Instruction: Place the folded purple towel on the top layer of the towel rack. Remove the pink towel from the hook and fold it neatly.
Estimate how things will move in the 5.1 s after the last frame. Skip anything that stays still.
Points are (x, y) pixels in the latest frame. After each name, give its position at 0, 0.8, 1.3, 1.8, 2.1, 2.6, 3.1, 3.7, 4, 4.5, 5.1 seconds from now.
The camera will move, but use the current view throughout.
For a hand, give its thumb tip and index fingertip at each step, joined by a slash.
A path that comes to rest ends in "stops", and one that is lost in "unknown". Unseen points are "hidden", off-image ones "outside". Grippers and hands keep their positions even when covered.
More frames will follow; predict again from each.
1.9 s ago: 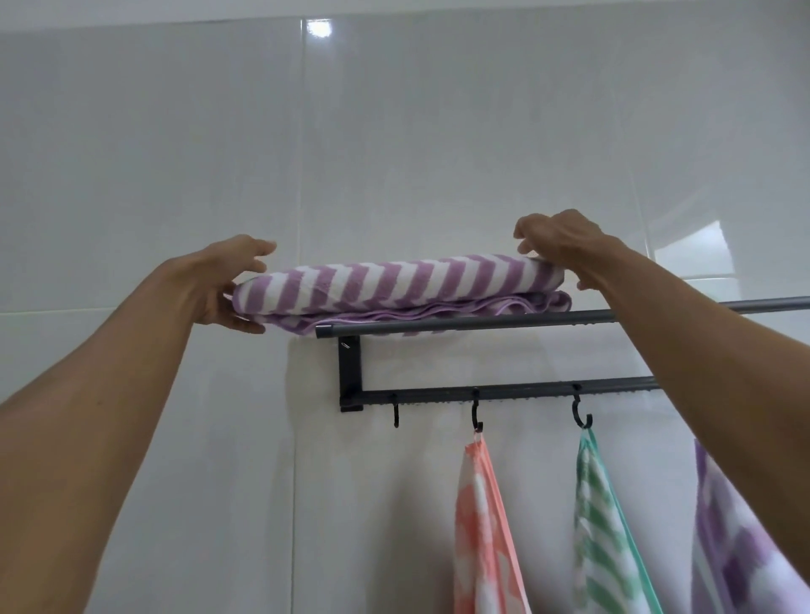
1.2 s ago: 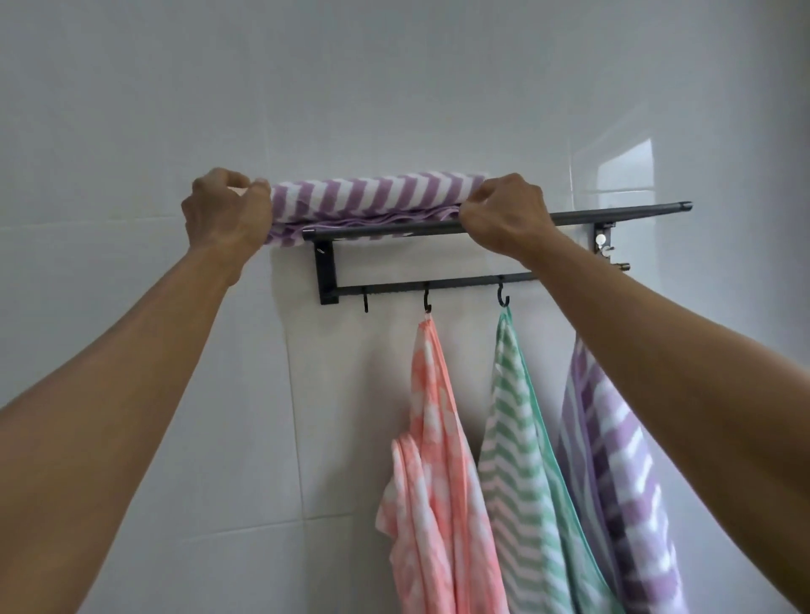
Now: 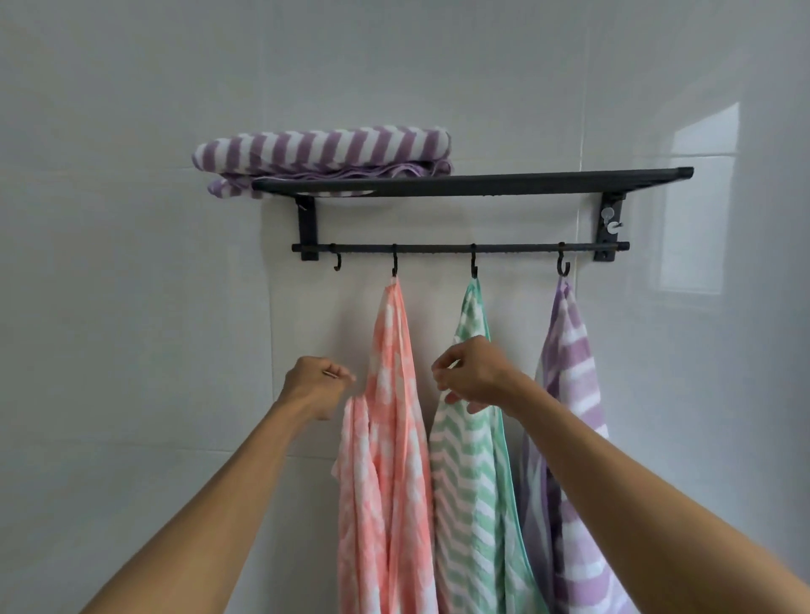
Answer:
pink and white checkered towel: (387, 481) (389, 410) (380, 409) (374, 527) outside outside outside outside outside outside outside
left hand: (351, 377)/(351, 380) (388, 313)/(387, 315) (365, 300)/(371, 302) (355, 356)/(357, 372) (344, 373)/(337, 387) (243, 422)/(227, 456) (286, 485)/(296, 500) (324, 613)/(320, 456) (411, 542)/(402, 544) (438, 542)/(417, 523) (321, 403)/(332, 421)
right hand: (445, 373)/(434, 374) (402, 293)/(402, 290) (384, 287)/(391, 292) (390, 350)/(415, 368) (359, 565)/(390, 541) (414, 415)/(407, 447) (331, 521)/(352, 523) (444, 452)/(434, 457) (465, 530)/(467, 507) (543, 392)/(522, 416) (490, 546)/(509, 575)

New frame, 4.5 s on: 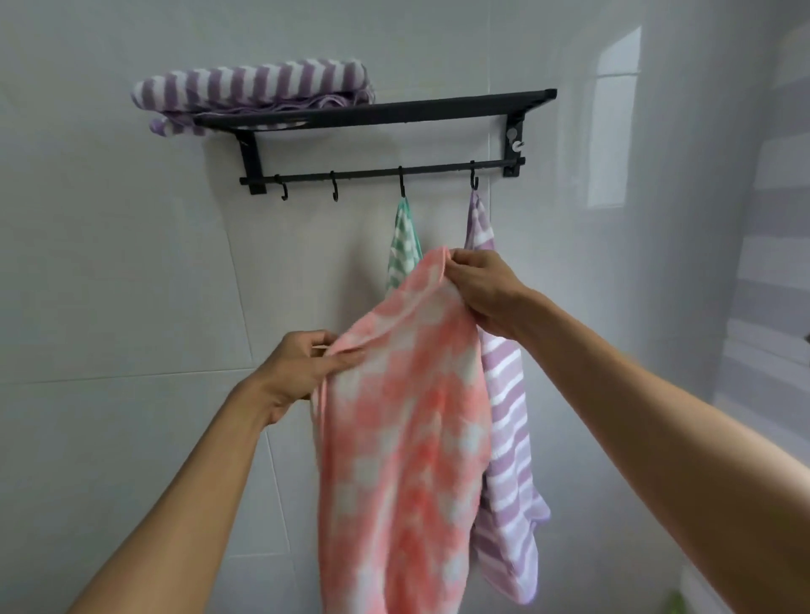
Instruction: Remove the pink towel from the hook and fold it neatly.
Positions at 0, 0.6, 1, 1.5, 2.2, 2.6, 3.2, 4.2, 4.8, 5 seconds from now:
pink and white checkered towel: (402, 449) (393, 465) (382, 482) (347, 479) (362, 484) (372, 486) (386, 486) (399, 470) (380, 477) (370, 468)
left hand: (369, 356)/(358, 356) (281, 282)/(290, 292) (367, 353)/(363, 349) (244, 307)/(241, 312) (296, 334)/(298, 338) (295, 340)/(281, 349) (334, 358)/(333, 351) (315, 334)/(313, 297) (235, 344)/(252, 332) (228, 326)/(246, 313)
right hand: (432, 257)/(421, 276) (405, 360)/(417, 373) (360, 313)/(371, 333) (432, 407)/(443, 422) (427, 408)/(437, 417) (455, 351)/(456, 342) (392, 345)/(401, 350) (463, 428)/(457, 428) (505, 307)/(493, 295) (485, 295)/(483, 287)

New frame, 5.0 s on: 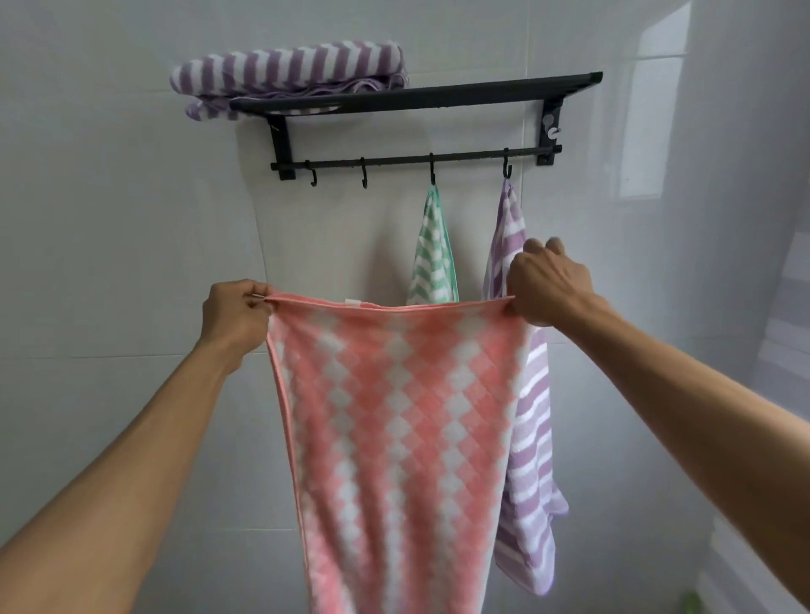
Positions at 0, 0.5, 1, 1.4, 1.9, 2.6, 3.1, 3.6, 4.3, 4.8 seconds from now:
pink and white checkered towel: (397, 456) (385, 434) (386, 458) (388, 460) (380, 430) (389, 487) (398, 506) (392, 543) (406, 527) (401, 555)
left hand: (261, 311)/(279, 299) (252, 306)/(252, 306) (249, 293)/(245, 295) (239, 294)/(240, 297) (254, 280)/(248, 285) (288, 414)/(292, 416) (296, 450)/(298, 459) (279, 401)/(291, 414) (277, 395)/(285, 397) (286, 395)/(278, 400)
right hand: (519, 287)/(516, 280) (504, 276)/(508, 278) (508, 268)/(512, 270) (494, 255)/(498, 265) (494, 224)/(495, 242) (471, 445)/(468, 437) (485, 445)/(472, 439) (496, 406)/(485, 417) (495, 377)/(477, 389) (488, 388)/(493, 396)

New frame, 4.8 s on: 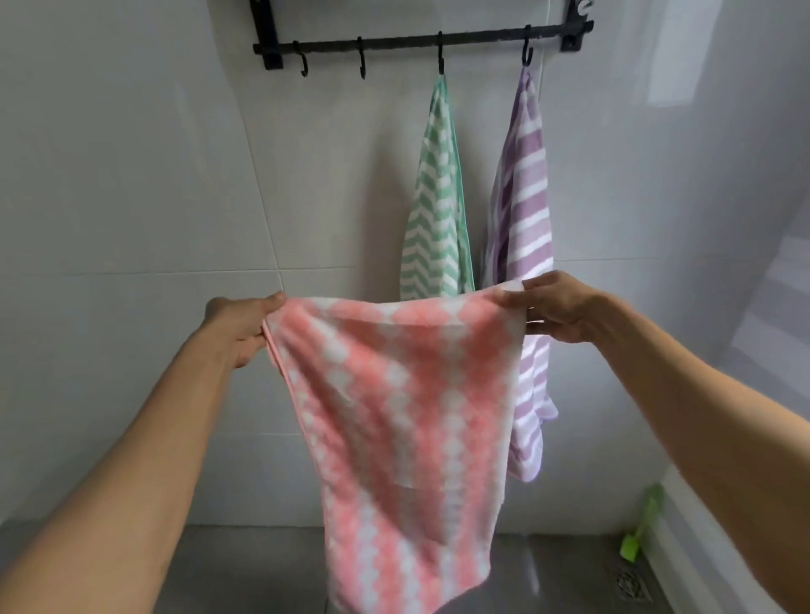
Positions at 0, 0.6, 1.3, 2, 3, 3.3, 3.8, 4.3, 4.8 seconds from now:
pink and white checkered towel: (405, 443) (404, 404) (406, 439) (404, 426) (403, 449) (408, 454) (411, 429) (393, 420) (388, 353)
left hand: (289, 301)/(280, 307) (277, 284)/(250, 279) (284, 314)/(274, 312) (276, 326)/(275, 315) (305, 325)/(310, 345) (308, 355)/(305, 359) (306, 344)/(271, 328) (286, 318)/(267, 310) (260, 259)/(239, 258)
right hand: (493, 293)/(498, 302) (496, 260)/(505, 265) (503, 297)/(507, 297) (504, 302)/(512, 294) (502, 340)/(487, 355) (503, 354)/(495, 361) (510, 346)/(505, 349) (506, 304)/(508, 316) (501, 240)/(504, 255)

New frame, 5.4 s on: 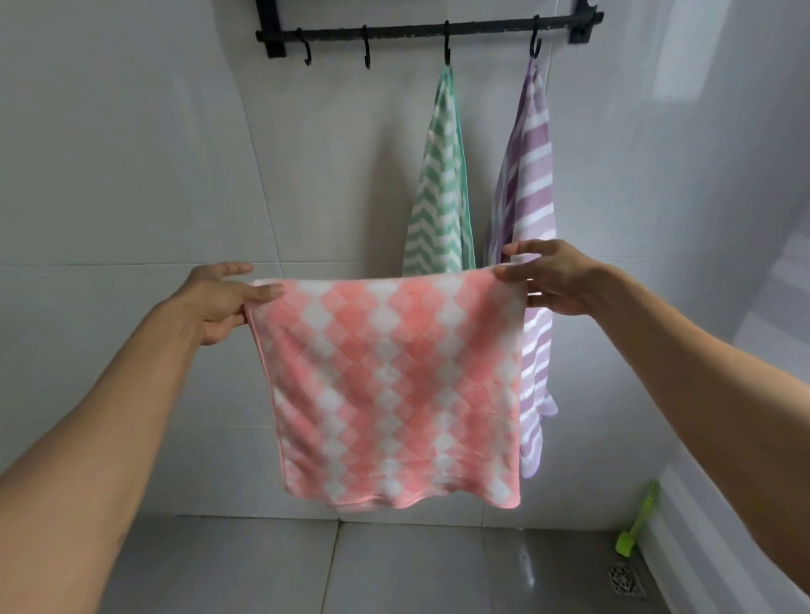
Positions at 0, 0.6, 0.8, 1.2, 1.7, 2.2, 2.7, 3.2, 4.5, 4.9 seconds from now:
pink and white checkered towel: (392, 386) (393, 385) (386, 390) (385, 404) (365, 333) (380, 400) (383, 415) (358, 259) (386, 401) (396, 408)
left hand: (279, 286)/(255, 268) (281, 323)/(268, 307) (274, 315)/(260, 299) (283, 355)/(272, 323) (269, 307)/(270, 292) (274, 328)/(280, 351) (287, 380)/(284, 361) (182, 225)/(209, 216) (248, 347)/(273, 375) (290, 370)/(295, 380)
right hand: (492, 269)/(496, 260) (488, 299)/(488, 289) (483, 297)/(487, 287) (492, 334)/(481, 306) (480, 300)/(470, 289) (476, 323)/(448, 341) (480, 363)/(465, 362) (507, 221)/(509, 200) (506, 365)/(481, 363) (536, 374)/(510, 359)

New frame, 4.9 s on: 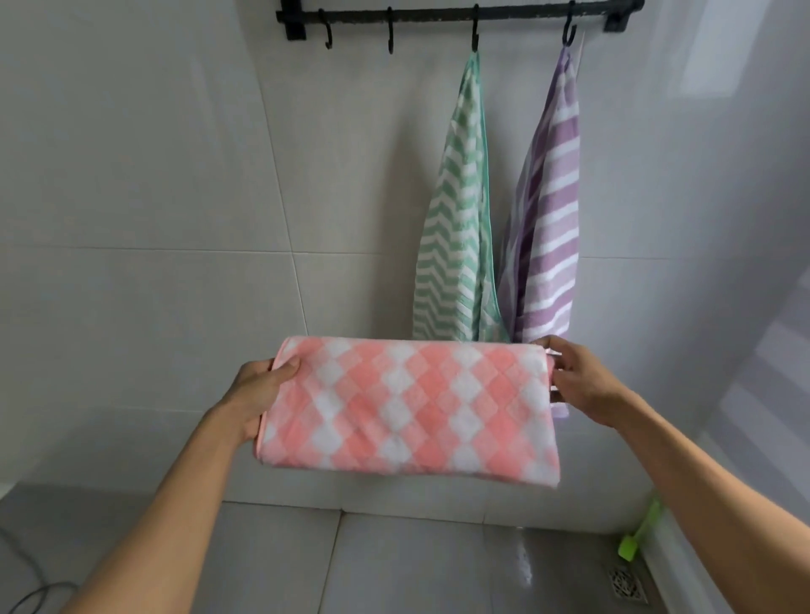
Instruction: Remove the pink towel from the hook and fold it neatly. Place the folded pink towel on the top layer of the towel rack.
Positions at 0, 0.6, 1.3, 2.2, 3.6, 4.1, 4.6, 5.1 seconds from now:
pink and white checkered towel: (409, 408) (377, 380) (369, 409) (741, 405) outside outside outside outside
left hand: (301, 364)/(306, 375) (277, 318)/(283, 330) (275, 374)/(277, 386) (507, 316)/(479, 349) outside outside outside outside
right hand: (555, 379)/(528, 362) (477, 394)/(465, 378) (463, 377)/(466, 376) outside outside outside outside outside

